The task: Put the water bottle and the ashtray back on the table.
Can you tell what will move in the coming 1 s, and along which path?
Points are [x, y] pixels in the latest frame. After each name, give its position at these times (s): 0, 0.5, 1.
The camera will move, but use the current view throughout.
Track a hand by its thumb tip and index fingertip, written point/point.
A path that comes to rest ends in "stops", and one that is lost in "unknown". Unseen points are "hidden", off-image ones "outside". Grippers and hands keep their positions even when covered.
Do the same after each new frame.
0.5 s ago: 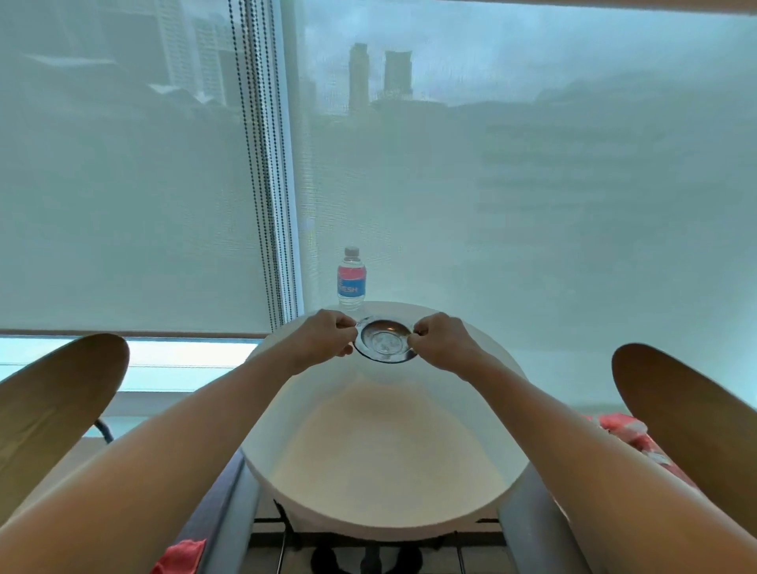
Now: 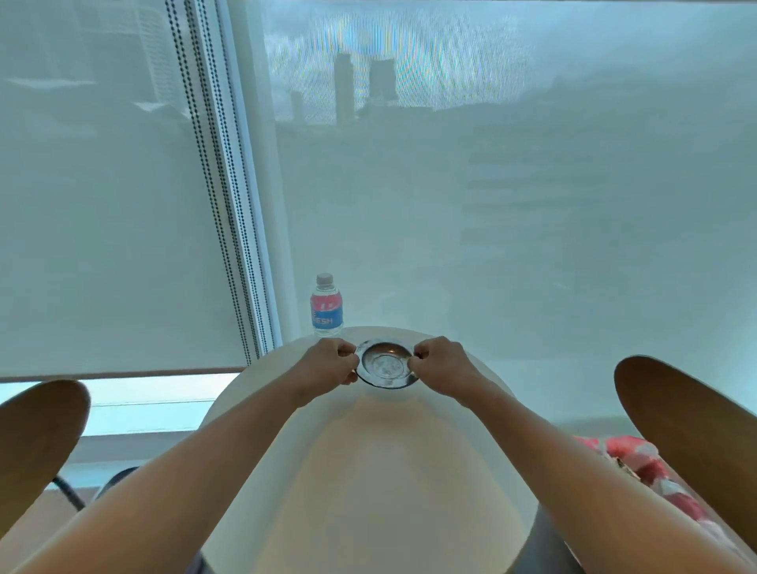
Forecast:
round metal ashtray: [386, 365] [390, 345] [390, 347]
left hand: [352, 361]/[356, 359] [360, 348]/[371, 348] [360, 349]/[373, 350]
right hand: [419, 363]/[423, 372] [417, 349]/[424, 357] [415, 349]/[422, 352]

